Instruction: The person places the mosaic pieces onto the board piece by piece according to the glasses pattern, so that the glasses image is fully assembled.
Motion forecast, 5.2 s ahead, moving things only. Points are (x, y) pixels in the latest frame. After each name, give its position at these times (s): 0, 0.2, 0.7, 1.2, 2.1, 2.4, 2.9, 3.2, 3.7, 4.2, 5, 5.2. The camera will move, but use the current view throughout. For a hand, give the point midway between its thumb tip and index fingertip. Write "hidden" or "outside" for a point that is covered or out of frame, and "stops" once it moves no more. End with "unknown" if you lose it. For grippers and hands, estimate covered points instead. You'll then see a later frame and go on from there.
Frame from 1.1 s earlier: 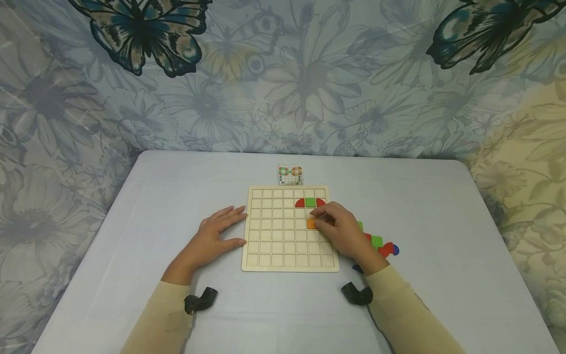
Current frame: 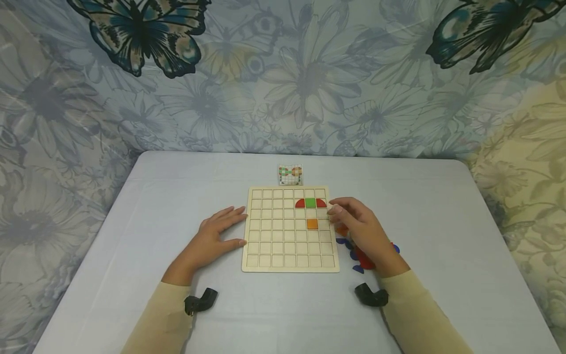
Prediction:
red quarter-circle tile: hidden hidden (366, 238) (366, 238) (367, 230) (370, 229) (379, 221) (378, 219) (362, 221) (333, 227) (300, 223) (299, 223)
right hand: (340, 206) (352, 204) (393, 201) (375, 224) (375, 231) (377, 231) (381, 222) (381, 220) (366, 221) (340, 229) (309, 221) (308, 221)

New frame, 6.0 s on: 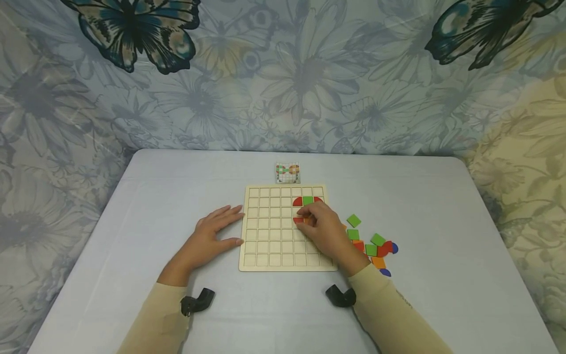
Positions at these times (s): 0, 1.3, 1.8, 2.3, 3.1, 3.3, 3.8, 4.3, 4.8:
red quarter-circle tile: (388, 246) (388, 246) (388, 246) (388, 246) (388, 246) (388, 246) (389, 245) (395, 241) (404, 232)
right hand: (306, 221) (348, 200) (391, 197) (414, 209) (393, 240) (396, 243) (397, 245) (401, 244) (411, 233)

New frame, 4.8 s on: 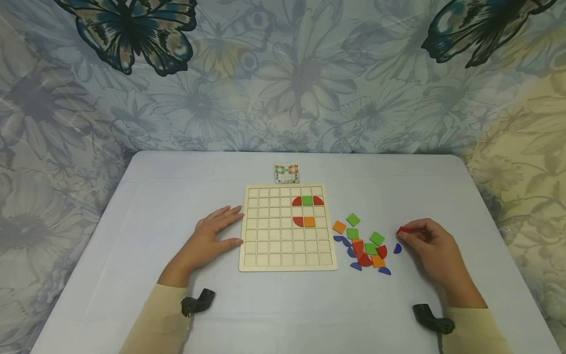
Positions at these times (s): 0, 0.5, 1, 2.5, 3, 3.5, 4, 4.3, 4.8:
red quarter-circle tile: (403, 230) (386, 228) (363, 223) (320, 221) stops
right hand: (410, 232) (394, 226) (371, 221) (330, 219) (332, 216) (332, 215) (332, 214) (332, 211) (356, 202)

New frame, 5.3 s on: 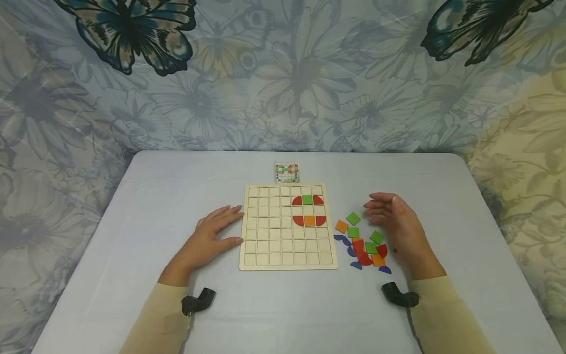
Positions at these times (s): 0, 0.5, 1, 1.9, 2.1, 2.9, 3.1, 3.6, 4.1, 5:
green square tile: (354, 218) (354, 218) (353, 217) (351, 218) (350, 216) (324, 210) stops
right hand: (386, 197) (363, 212) (361, 218) (362, 215) (361, 213) (335, 206) (333, 206) (332, 205) (340, 194) (393, 193)

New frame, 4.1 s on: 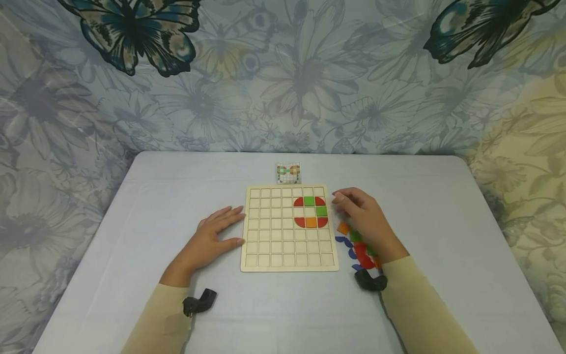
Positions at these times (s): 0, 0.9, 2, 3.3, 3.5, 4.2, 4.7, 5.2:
green square tile: (355, 236) (355, 236) (357, 230) (360, 216) (353, 217) (317, 209) (301, 210) (298, 212)
right hand: (342, 196) (395, 195) (361, 227) (370, 211) (364, 212) (327, 205) (308, 206) (308, 208)

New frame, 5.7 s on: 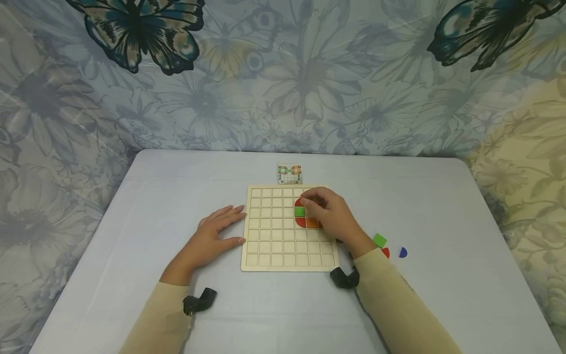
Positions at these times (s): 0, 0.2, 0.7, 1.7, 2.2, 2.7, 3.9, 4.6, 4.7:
orange square tile: (344, 229) (344, 229) (344, 229) (344, 229) (347, 227) (349, 227) (330, 216) (292, 212) (289, 211)
right hand: (309, 200) (322, 189) (360, 178) (354, 216) (351, 226) (353, 226) (336, 216) (301, 209) (298, 209)

